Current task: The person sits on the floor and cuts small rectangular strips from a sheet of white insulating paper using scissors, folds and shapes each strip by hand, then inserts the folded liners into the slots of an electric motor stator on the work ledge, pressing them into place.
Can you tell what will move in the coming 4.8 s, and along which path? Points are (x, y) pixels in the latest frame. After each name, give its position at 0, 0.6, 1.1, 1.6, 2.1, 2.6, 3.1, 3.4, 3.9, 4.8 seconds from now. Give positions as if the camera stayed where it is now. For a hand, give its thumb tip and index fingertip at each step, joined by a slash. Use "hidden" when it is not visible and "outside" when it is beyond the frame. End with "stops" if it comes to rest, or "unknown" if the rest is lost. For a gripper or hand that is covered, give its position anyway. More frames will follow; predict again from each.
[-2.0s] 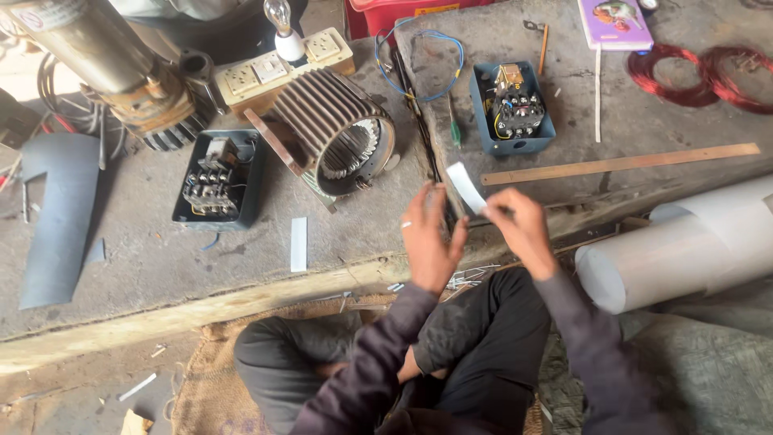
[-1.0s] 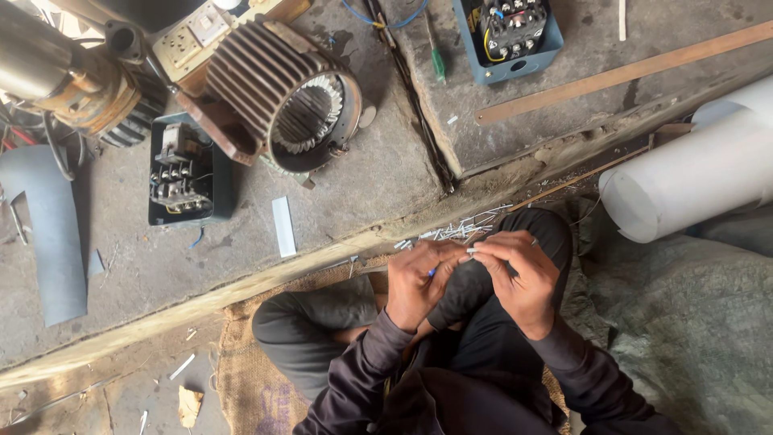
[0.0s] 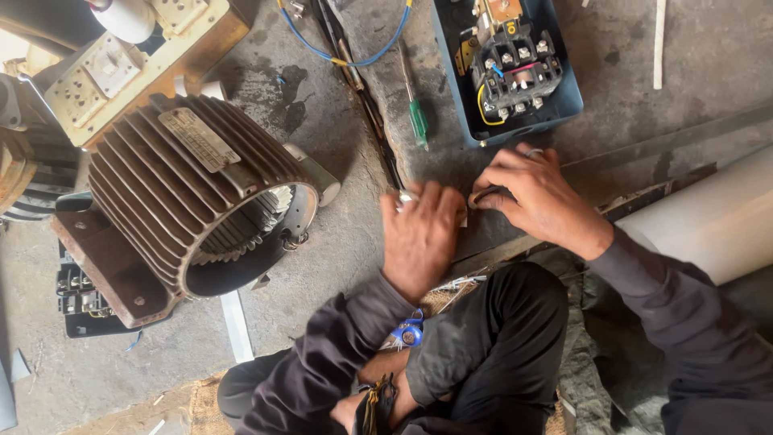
white insulating paper strip: hidden (432, 224) (435, 230) (430, 206) (430, 214) (434, 228) (432, 201) (436, 193) (438, 345) (350, 424)
long steel ruler: (640, 153) (632, 163) (637, 166) (676, 151) (620, 154) (600, 163) (652, 138) (679, 135) (541, 170) (541, 170)
left hand: (460, 212)/(454, 205) (497, 275)/(464, 225) (491, 275)/(466, 226) (485, 251)/(459, 199) (479, 261)/(451, 210) (484, 270)/(453, 222) (485, 250)/(452, 198) (486, 229)/(459, 187) (415, 334)/(412, 321) (356, 419)/(351, 397)
right hand: (481, 207)/(483, 196) (473, 213)/(469, 203) (476, 209)/(468, 197) (468, 183)/(464, 176) (469, 203)/(462, 187) (486, 231)/(470, 208) (473, 184)/(471, 178) (467, 175)/(463, 167) (443, 325)/(442, 315) outside/(338, 422)

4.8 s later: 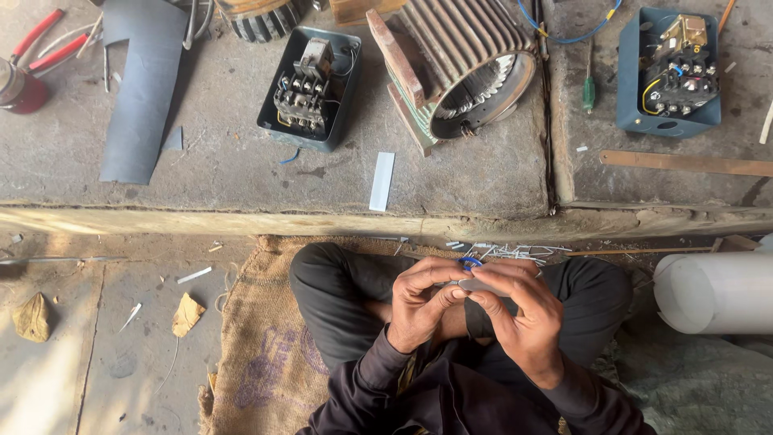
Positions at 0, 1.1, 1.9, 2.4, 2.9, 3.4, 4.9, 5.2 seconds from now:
white insulating paper strip: (471, 286) hidden hidden (490, 128) (495, 130) (495, 128) (490, 116) (489, 117)
left hand: (465, 293)/(466, 275) (376, 139)/(374, 131) (381, 142)/(379, 136) stops
right hand: (472, 291)/(481, 268) (486, 120)/(489, 114) (487, 121)/(492, 114) (485, 127)/(494, 109) (484, 133)/(500, 115) (484, 128)/(505, 108) (478, 131)/(496, 112) (490, 123)/(499, 117)

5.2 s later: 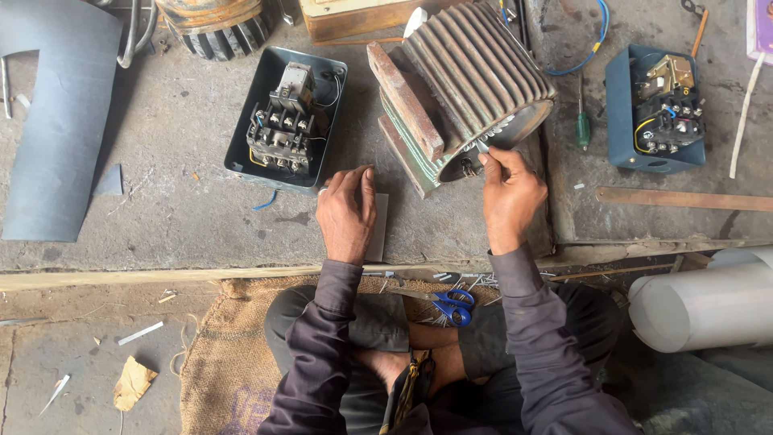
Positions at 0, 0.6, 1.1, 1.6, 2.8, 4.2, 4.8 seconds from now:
white insulating paper strip: (378, 227) (378, 227) (378, 227) (378, 227) (444, 305) (485, 351) (497, 362)
left hand: (370, 174)/(368, 169) (369, 174)/(366, 170) (367, 173)/(363, 169) (363, 173)/(360, 161) (394, 294)/(392, 281) (471, 330)/(467, 310) (479, 333)/(478, 318)
right hand: (483, 154)/(492, 148) (471, 175)/(479, 151) (459, 176)/(474, 147) (476, 170)/(483, 148) (480, 313)/(490, 283) (494, 325)/(482, 308) (490, 325)/(490, 315)

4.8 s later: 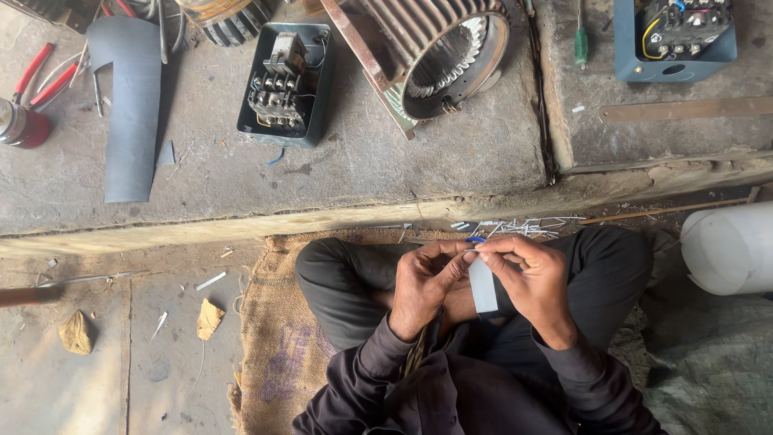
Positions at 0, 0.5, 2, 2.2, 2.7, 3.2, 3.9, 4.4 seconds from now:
white insulating paper strip: (482, 283) (485, 284) (473, 285) (474, 288) (474, 289) (473, 290) (471, 286) (463, 270)
left hand: (470, 260)/(473, 248) (471, 264)/(473, 252) (466, 262)/(465, 251) (468, 262)/(465, 251) (469, 263)/(468, 252) (467, 264)/(470, 253) (464, 263)/(463, 255) (442, 249)/(444, 244)

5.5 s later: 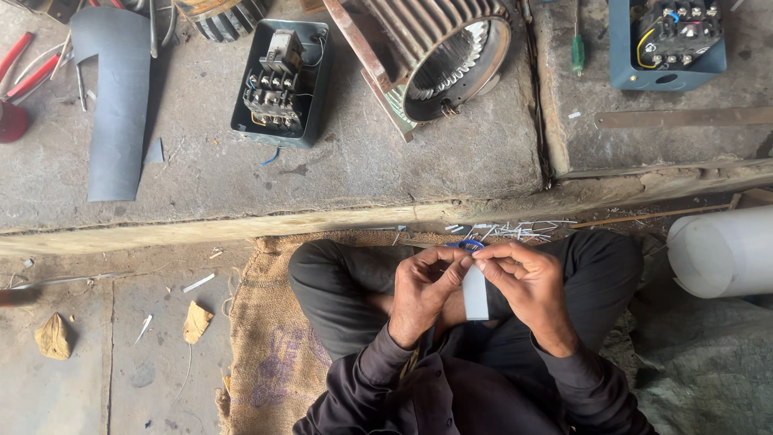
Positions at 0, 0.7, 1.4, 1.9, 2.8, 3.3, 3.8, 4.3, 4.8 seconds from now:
white insulating paper strip: (475, 290) (480, 287) (546, 149) (544, 154) (547, 144) (547, 140) (553, 137) (568, 131) (570, 203)
long steel ruler: (686, 117) (686, 117) outside outside outside outside outside outside outside
left hand: (466, 264)/(468, 258) (477, 263)/(479, 254) (580, 176)/(578, 151) (589, 204)/(579, 155) (593, 192)/(578, 144) (577, 190)/(572, 144) (583, 184)/(579, 137) (586, 177)/(589, 134) (565, 203)/(561, 189)
right hand: (482, 263)/(479, 254) (488, 261)/(485, 251) (593, 148)/(594, 130) (584, 154)/(586, 144) (581, 134)/(587, 123) (581, 148)/(584, 138) (585, 134)/(592, 130) (594, 137)/(601, 126) (597, 215)/(617, 192)

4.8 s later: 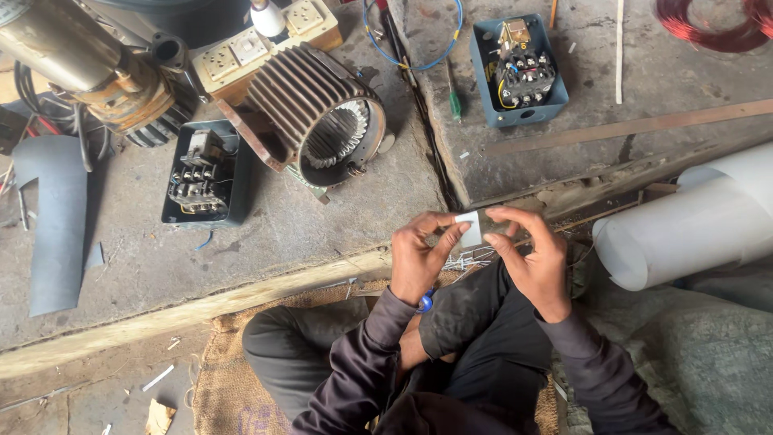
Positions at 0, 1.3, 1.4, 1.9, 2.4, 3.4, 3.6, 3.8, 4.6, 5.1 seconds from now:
white insulating paper strip: (469, 230) hidden hidden (452, 181) (451, 188) stops
long steel ruler: (632, 127) (640, 124) (637, 128) (627, 133) (614, 138) (625, 132) (629, 132) (617, 133) (598, 138) (605, 137)
left hand: (464, 231)/(459, 219) (481, 163)/(474, 155) (482, 165)/(472, 156) (492, 208)/(475, 174) (496, 222)/(477, 182) (498, 215)/(478, 173) (492, 216)/(475, 171) (488, 221)/(472, 176) (488, 231)/(471, 184) (491, 229)/(471, 180)
right hand: (490, 236)/(499, 214) (478, 152)/(477, 133) (474, 161)/(476, 140) (479, 165)/(475, 155) (484, 178)/(481, 169) (477, 167)/(475, 157) (478, 168)/(475, 158) (481, 173)/(477, 164) (488, 185)/(483, 177) (490, 186)/(483, 177)

